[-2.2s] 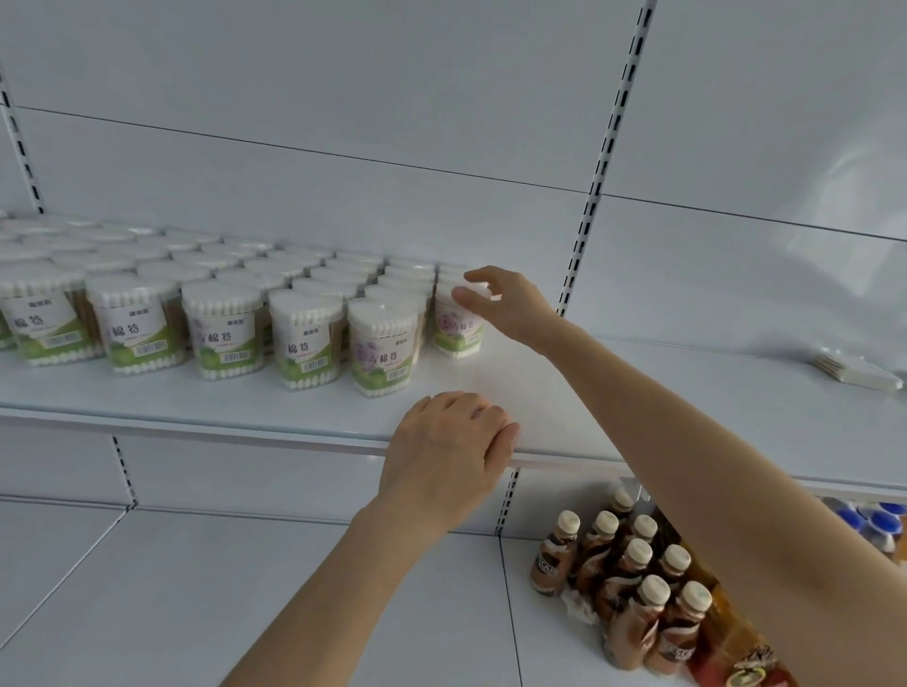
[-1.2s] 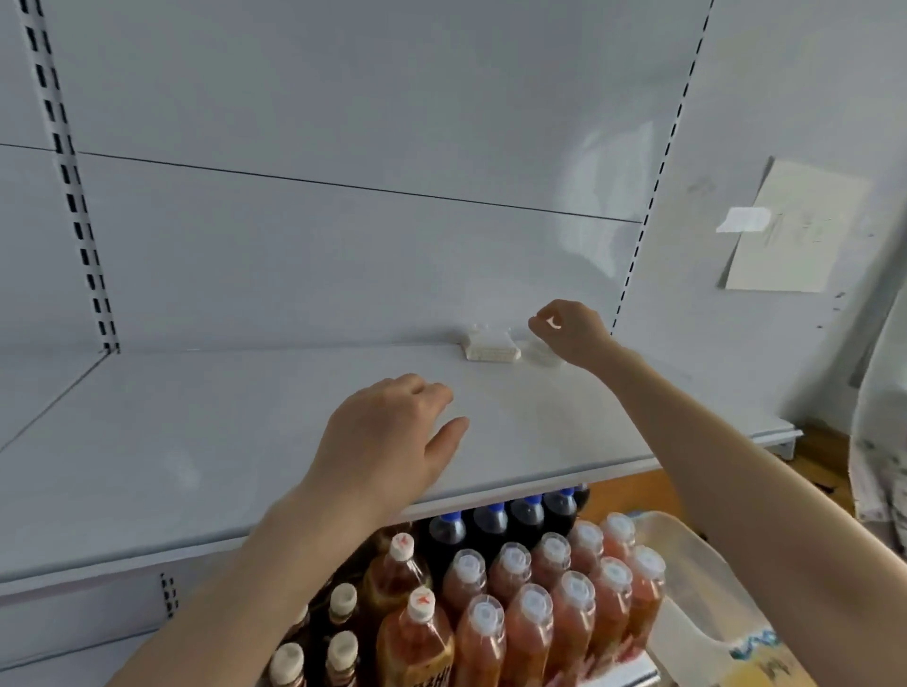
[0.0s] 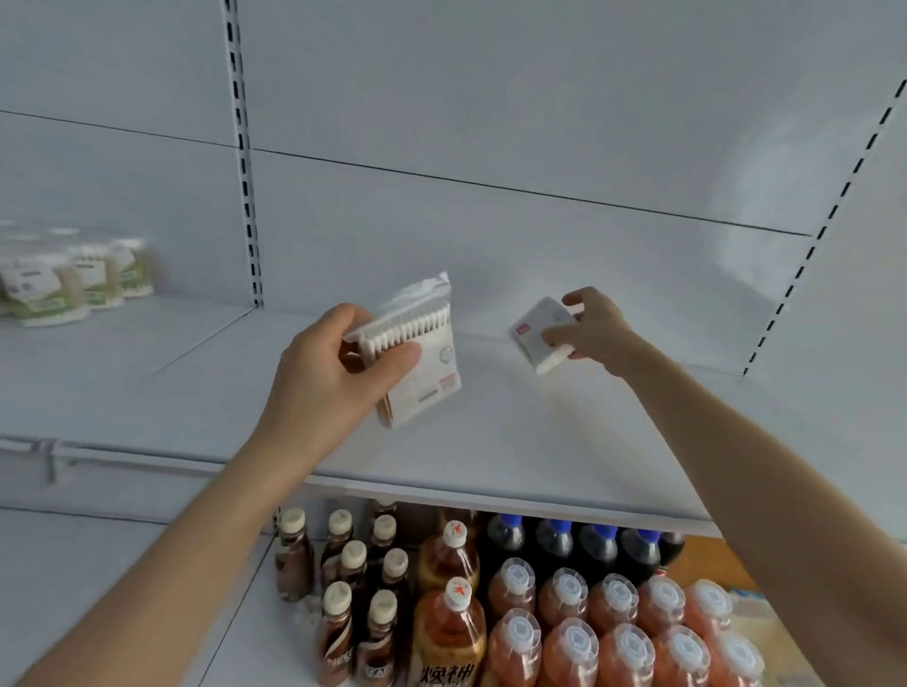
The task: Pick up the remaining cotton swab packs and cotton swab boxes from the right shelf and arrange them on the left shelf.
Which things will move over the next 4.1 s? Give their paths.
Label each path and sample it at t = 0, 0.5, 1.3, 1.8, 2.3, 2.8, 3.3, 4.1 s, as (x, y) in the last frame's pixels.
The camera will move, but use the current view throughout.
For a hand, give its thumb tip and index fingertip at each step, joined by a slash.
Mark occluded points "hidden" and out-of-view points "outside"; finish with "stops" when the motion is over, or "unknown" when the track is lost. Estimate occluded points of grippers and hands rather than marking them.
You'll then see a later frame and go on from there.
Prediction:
flat cotton swab pack with red logo: (412, 360) outside hidden outside outside outside outside outside
flat cotton swab pack with red logo: (543, 336) outside hidden outside outside outside outside hidden
left hand: (423, 349)/(388, 351) outside unknown
right hand: (542, 334)/(559, 303) outside unknown

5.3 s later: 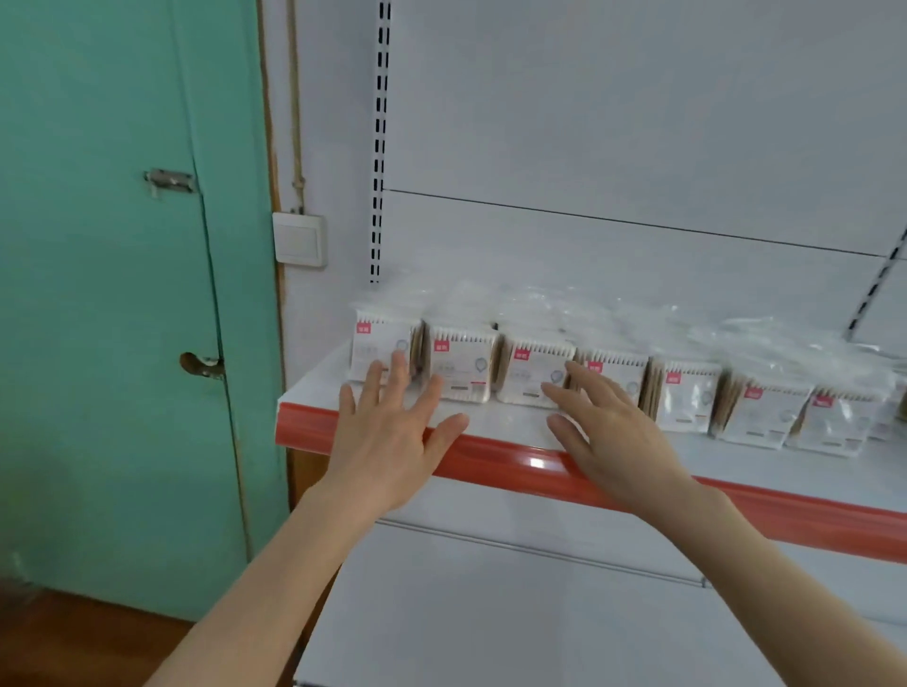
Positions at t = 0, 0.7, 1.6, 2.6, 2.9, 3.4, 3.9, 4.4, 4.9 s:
flat cotton swab pack with red logo: (836, 421) (836, 421) (836, 421) (836, 421) (836, 421) (836, 421) (850, 403) (841, 400) (852, 400)
left hand: (461, 414)/(441, 360) (456, 398)/(441, 355) (444, 368)/(398, 280) (644, 467)/(623, 405) (677, 471)/(636, 401) (813, 451)/(712, 442) (833, 455)/(734, 449) outside/(788, 411) (894, 482)/(774, 450)
right hand: (549, 408)/(537, 371) (533, 430)/(518, 382) (497, 367)/(500, 312) (712, 419)/(721, 382) (700, 405)/(703, 365) (866, 422)/(894, 358) (905, 381)/outside (856, 405)/(873, 353) (884, 394)/(898, 348)

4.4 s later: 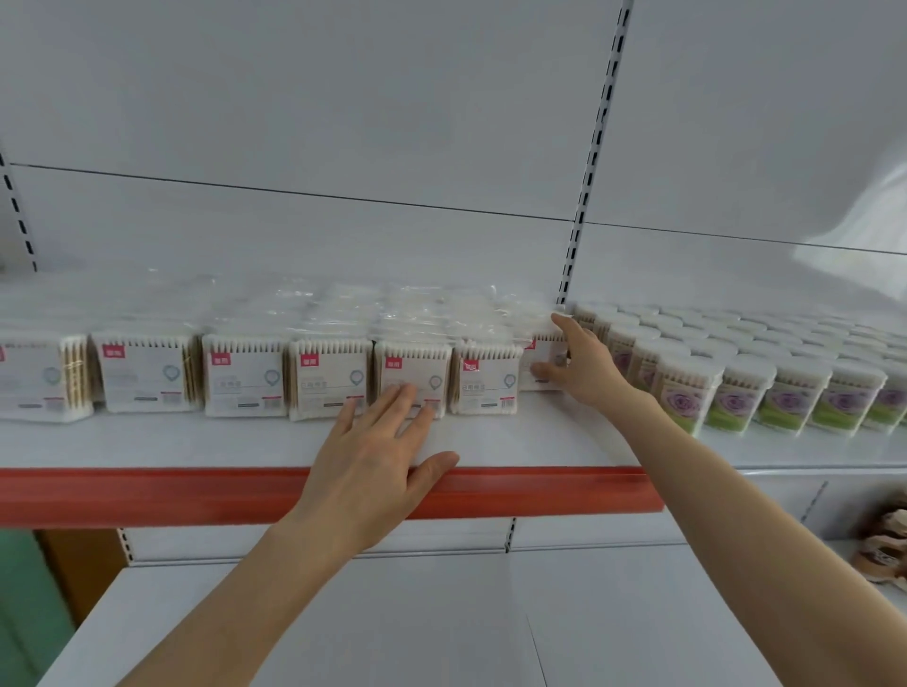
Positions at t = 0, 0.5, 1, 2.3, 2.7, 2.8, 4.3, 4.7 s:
left hand: (451, 457)/(432, 380) (464, 442)/(431, 422) (631, 520)/(590, 493) (698, 413)/(656, 342) (699, 421)/(675, 355) (729, 411)/(719, 363) (891, 402)/(884, 371) (873, 414)/(888, 371)
right hand: (531, 364)/(550, 312) (551, 350)/(566, 305) (777, 390)/(763, 374) (796, 394)/(790, 348) (864, 374)/(857, 344) (902, 374)/(890, 349) outside outside

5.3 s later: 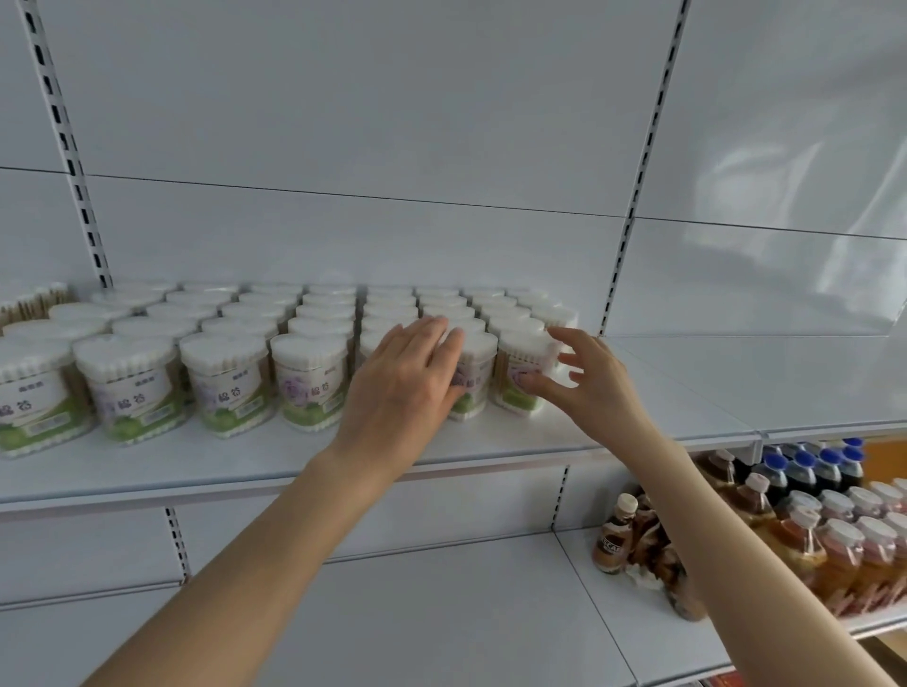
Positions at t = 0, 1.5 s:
left hand: (446, 404)/(441, 341) (298, 409)/(270, 373)
right hand: (519, 375)/(543, 326) (471, 375)/(480, 341)

